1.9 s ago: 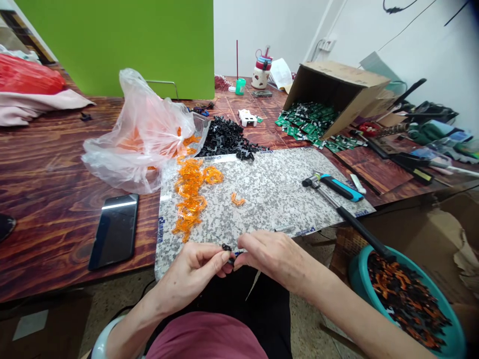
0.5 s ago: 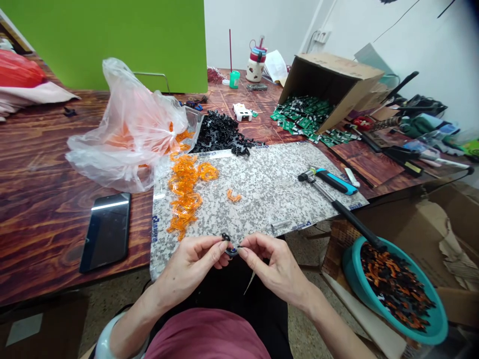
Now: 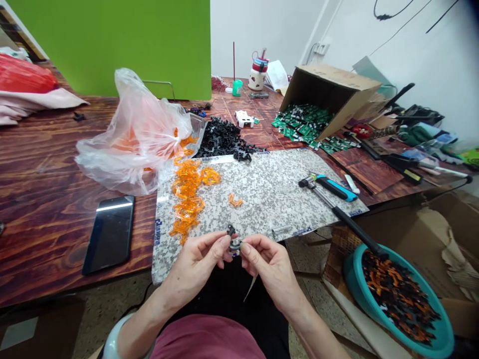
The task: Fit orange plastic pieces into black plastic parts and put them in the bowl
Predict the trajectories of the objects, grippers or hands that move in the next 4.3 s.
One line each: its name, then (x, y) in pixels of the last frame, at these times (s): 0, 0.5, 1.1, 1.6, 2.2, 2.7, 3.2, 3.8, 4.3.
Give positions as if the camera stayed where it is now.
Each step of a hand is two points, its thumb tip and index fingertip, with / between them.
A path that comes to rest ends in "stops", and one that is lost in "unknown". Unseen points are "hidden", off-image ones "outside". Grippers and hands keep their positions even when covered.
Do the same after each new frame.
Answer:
black plastic part: (234, 238) (230, 230) (223, 254) (216, 231) (216, 230) (223, 233) (220, 231) (221, 235) (221, 237)
curved orange plastic piece: (235, 202) (235, 202) (235, 202) (234, 201) (248, 205) (247, 209) (244, 222) (223, 238) (223, 240)
left hand: (230, 242)/(238, 249) (227, 242)/(238, 246) (223, 258)/(225, 282) (209, 226)/(217, 243) (200, 225)/(216, 241) (217, 232)/(220, 250) (208, 233)/(219, 247) (219, 245)/(224, 257) (217, 247)/(223, 260)
right hand: (242, 245)/(239, 251) (244, 237)/(239, 232) (230, 251)/(229, 266) (235, 205)/(237, 200) (250, 211)/(249, 215) (253, 210)/(251, 205) (250, 222)/(248, 220) (236, 243)/(231, 241) (235, 246)/(228, 245)

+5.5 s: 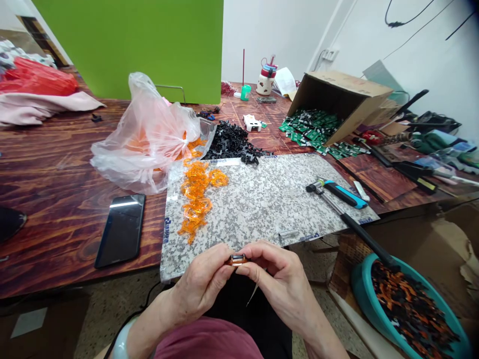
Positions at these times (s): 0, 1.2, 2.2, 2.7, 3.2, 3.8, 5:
black plastic part: (237, 257) (241, 254) (227, 265) (226, 264) (226, 265) (236, 272) (237, 262)
curved orange plastic piece: (237, 262) (240, 258) (228, 261) (226, 261) (227, 261) (235, 273) (237, 259)
small mallet with black handle: (346, 218) (346, 218) (311, 229) (261, 284) (277, 289) (314, 237) (325, 306)
left hand: (231, 265)/(238, 276) (232, 266)/(237, 277) (223, 272)/(232, 283) (222, 271)/(231, 285) (221, 271)/(230, 286) (229, 284)/(239, 289) (234, 270)/(241, 281)
right hand: (239, 266)/(234, 263) (248, 260)/(246, 261) (309, 231)/(305, 232) (269, 293)/(260, 292) (275, 302)/(261, 289) (313, 241)/(306, 238) (304, 299)/(290, 288)

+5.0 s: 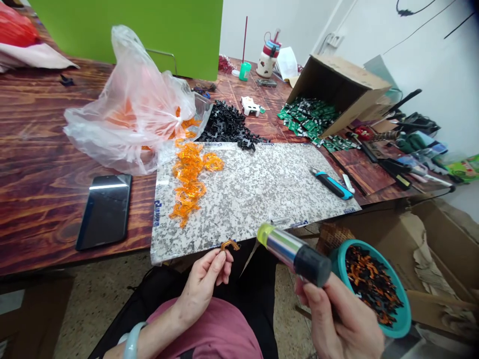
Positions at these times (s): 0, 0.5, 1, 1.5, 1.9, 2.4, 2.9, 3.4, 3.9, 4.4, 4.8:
black plastic part: (229, 246) (232, 250) (253, 255) hidden hidden hidden hidden hidden hidden hidden hidden
curved orange plastic piece: (229, 243) (232, 247) (253, 253) hidden hidden hidden hidden hidden hidden hidden hidden
small mallet with black handle: (311, 284) (321, 204) (337, 209) stops
small bunch of black plastic parts: (245, 145) (245, 145) (245, 145) (245, 145) (245, 145) (245, 145) (244, 142) (241, 165) (247, 167) stops
black plastic part: hidden hidden hidden hidden hidden hidden hidden hidden (236, 166) (220, 211) (222, 217)
left hand: (226, 253)/(232, 264) (229, 256)/(234, 266) (248, 263)/(250, 271) (250, 269)/(252, 258) (235, 261)/(241, 266) (210, 249)/(225, 260) (211, 242)/(224, 249) (211, 237)/(225, 247) (206, 224)/(219, 235) (220, 213)/(228, 216) (223, 216)/(228, 216)
right hand: (293, 279)/(281, 270) (321, 204)/(316, 205) (291, 219)/(285, 212) (339, 253)/(339, 250) (389, 238)/(392, 234) (224, 163)/(225, 159) (242, 150)/(245, 135) (248, 161)/(245, 160) (233, 158)/(236, 162) (230, 200)/(232, 207) (291, 187)/(290, 188)

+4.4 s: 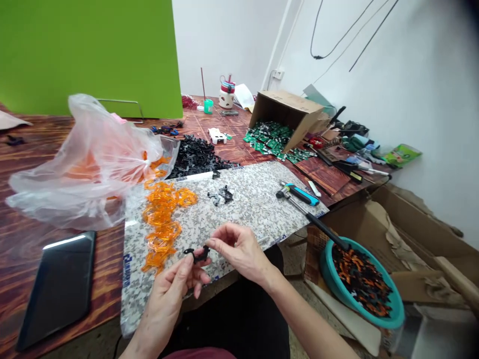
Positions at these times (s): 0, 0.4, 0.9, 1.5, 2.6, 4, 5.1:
black plastic part: (197, 253) (200, 259) (207, 259) (219, 265) (212, 267) (220, 273) (220, 285)
left hand: (196, 257)/(208, 254) (200, 259)/(208, 255) (206, 261)/(213, 256) (214, 270)/(224, 256) (210, 272)/(221, 285) (220, 272)/(226, 276) (221, 279)/(231, 295)
right hand: (205, 241)/(209, 246) (266, 208)/(265, 208) (264, 217)/(265, 223) (224, 285)/(219, 295) (217, 278)/(218, 281) (227, 286)/(229, 270) (227, 270)/(223, 275)

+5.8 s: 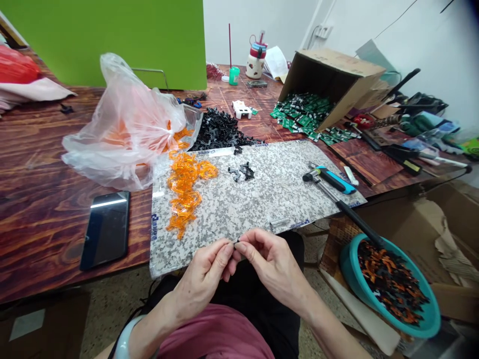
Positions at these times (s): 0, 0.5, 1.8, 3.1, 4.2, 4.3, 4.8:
black plastic part: (234, 246) (230, 246) (220, 241) (227, 239) (232, 232) stops
left hand: (235, 246)/(236, 269) (232, 235)/(240, 261) (221, 232)/(233, 251) (229, 237)/(237, 257) (233, 234)/(241, 235) (233, 233)/(240, 232) (234, 235)/(244, 237)
right hand: (237, 243)/(237, 252) (236, 236)/(239, 248) (226, 231)/(230, 243) (235, 234)/(233, 236) (248, 231)/(245, 221) (245, 236)/(245, 224) (239, 241)/(239, 229)

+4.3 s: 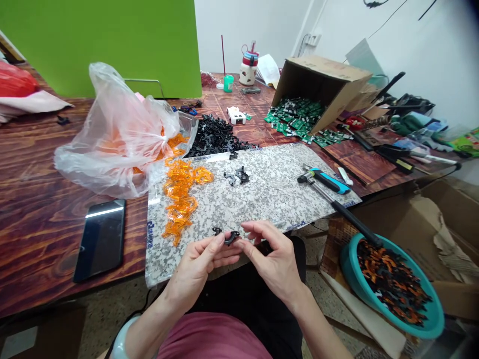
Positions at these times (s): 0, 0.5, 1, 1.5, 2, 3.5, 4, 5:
black plastic part: (227, 236) (227, 237) (226, 239) (225, 238) (225, 237) (228, 238) (233, 252) (227, 241)
left hand: (228, 238)/(236, 237) (230, 240)/(240, 242) (230, 241)/(241, 250) (230, 239)/(241, 248) (229, 239)/(240, 250) (234, 240)/(239, 257) (239, 263)/(241, 288) (227, 241)/(233, 251)
right hand: (241, 241)/(241, 229) (235, 246)/(235, 233) (234, 248)/(231, 234) (237, 244)/(231, 233) (235, 246)/(233, 247) (241, 245)/(237, 246) (244, 257)/(249, 258) (237, 250)/(235, 251)

